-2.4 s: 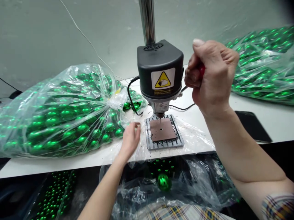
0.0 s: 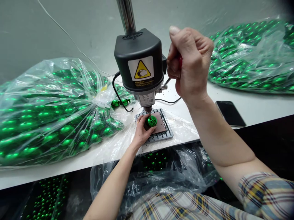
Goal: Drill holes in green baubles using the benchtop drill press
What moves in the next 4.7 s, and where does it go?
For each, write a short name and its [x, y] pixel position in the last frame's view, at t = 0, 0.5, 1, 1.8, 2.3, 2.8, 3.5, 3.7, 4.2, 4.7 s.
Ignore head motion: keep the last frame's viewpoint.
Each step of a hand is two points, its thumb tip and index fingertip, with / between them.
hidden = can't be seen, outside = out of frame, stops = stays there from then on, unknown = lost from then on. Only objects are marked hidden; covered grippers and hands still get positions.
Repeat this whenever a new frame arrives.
drill press lever with red knob: [180, 63] [181, 72] [181, 74] [181, 78] [176, 57] [175, 56] [176, 57] [177, 58] [178, 57] [181, 67]
shiny green bauble: [115, 104] [115, 104] [115, 104] [115, 104] [115, 104] [120, 102] [135, 125] [142, 122] [149, 121] [151, 121]
left hand: [155, 126]/[150, 115] [155, 125]/[149, 115] [155, 124]/[149, 115] [154, 124]/[149, 115] [123, 125]/[126, 123] [127, 103]/[124, 99] [137, 124]/[135, 120] [147, 124]/[138, 116] [153, 125]/[148, 116] [156, 125]/[149, 114]
right hand: [167, 19]/[177, 61] [172, 38]/[177, 72] unknown

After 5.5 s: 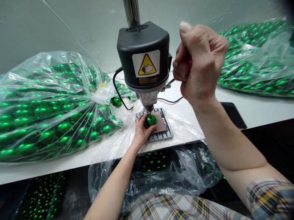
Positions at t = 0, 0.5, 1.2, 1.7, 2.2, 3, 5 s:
drill press lever with red knob: [189, 64] [184, 102] [193, 77] [187, 56] [187, 56] [188, 55] [189, 64]
shiny green bauble: [117, 101] [117, 101] [117, 101] [117, 101] [117, 100] [140, 123] hidden
left hand: [157, 125]/[150, 114] [157, 125]/[151, 114] [156, 124]/[149, 114] [126, 122]/[128, 118] [122, 103]/[121, 99] [141, 121]/[137, 116] unknown
right hand: [179, 16]/[182, 65] [188, 92]/[186, 111] [199, 39]/[187, 78] [180, 13]/[179, 53] [176, 11]/[176, 56] outside/[181, 54] [183, 14]/[182, 60]

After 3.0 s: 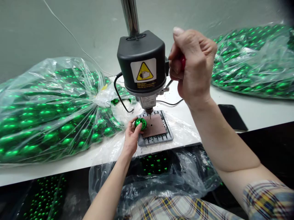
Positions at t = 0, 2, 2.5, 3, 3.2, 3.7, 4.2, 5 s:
drill press lever with red knob: [182, 62] [184, 70] [181, 103] [180, 110] [184, 65] [181, 61] stops
shiny green bauble: [141, 125] hidden hidden [152, 122] [150, 124] hidden hidden hidden
shiny green bauble: hidden hidden hidden hidden hidden [115, 102] [122, 109] [137, 123]
right hand: [177, 5]/[176, 61] [176, 26]/[177, 66] [183, 93]/[182, 110] [178, 109]/[176, 119] [177, 25]/[176, 63] [170, 34]/[171, 57] [172, 37]/[170, 59] [171, 25]/[173, 58]

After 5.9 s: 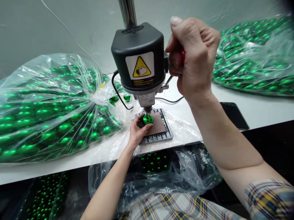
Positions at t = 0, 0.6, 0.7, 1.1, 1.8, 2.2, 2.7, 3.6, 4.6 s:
drill press lever with red knob: [183, 57] [183, 57] [183, 57] [182, 57] [184, 93] [182, 109] [185, 72] [180, 57] [182, 56]
shiny green bauble: [114, 100] [114, 100] [114, 100] [114, 100] [114, 100] [114, 100] [114, 100] hidden [146, 119]
right hand: outside/[175, 54] outside/[177, 54] outside/[177, 54] [171, 11]/[176, 54] [175, 66]/[183, 94] [184, 92]/[178, 105] [195, 25]/[183, 63] [173, 23]/[166, 39] [174, 14]/[172, 40]

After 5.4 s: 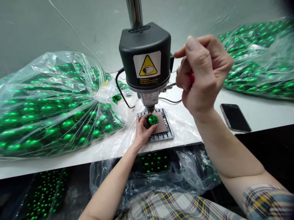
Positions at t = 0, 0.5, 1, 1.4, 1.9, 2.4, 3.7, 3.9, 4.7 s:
drill press lever with red knob: [191, 78] [187, 99] [186, 105] [187, 58] [185, 60] [185, 59] [188, 59] [188, 59] [190, 86]
shiny green bauble: [153, 120] [152, 121] [152, 121] [144, 158] hidden hidden hidden hidden hidden
shiny green bauble: hidden hidden hidden hidden [125, 94] [122, 98] [146, 119] [149, 119] [153, 121]
left hand: [157, 125]/[151, 115] [157, 125]/[151, 115] [157, 124]/[150, 115] [156, 156]/[150, 142] [130, 87]/[129, 86] [124, 92]/[123, 91] [149, 121]/[141, 116] [153, 122]/[144, 116] [157, 126]/[150, 116]
right hand: [189, 41]/[180, 64] [192, 84]/[183, 89] [194, 95]/[178, 93] [176, 12]/[175, 35] [181, 26]/[170, 34] [180, 26]/[171, 35] [181, 20]/[176, 38] [182, 18]/[177, 37] [187, 51]/[177, 66]

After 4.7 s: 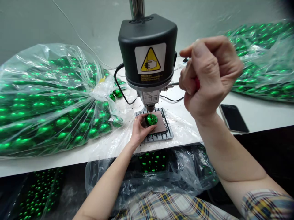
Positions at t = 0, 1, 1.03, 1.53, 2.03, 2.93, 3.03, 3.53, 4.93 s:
drill press lever with red knob: [196, 84] [195, 83] [196, 76] [193, 55] [193, 54] [194, 58] [194, 58] [195, 60] [198, 59]
shiny green bauble: [118, 94] [118, 94] [118, 94] [118, 94] [118, 86] [135, 123] [136, 124] hidden [159, 119]
left hand: [156, 126]/[149, 115] [156, 126]/[148, 116] [156, 127]/[148, 117] [124, 105]/[127, 104] [124, 95]/[123, 92] [129, 115]/[136, 116] [130, 117]/[135, 115] [130, 118]/[137, 119] [155, 125]/[150, 114]
right hand: [196, 43]/[183, 61] [199, 53]/[184, 61] [197, 39]/[185, 52] [182, 5]/[180, 24] [186, 11]/[179, 24] [192, 5]/[180, 31] [190, 6]/[180, 31] [191, 7]/[181, 31] [194, 7]/[188, 28]

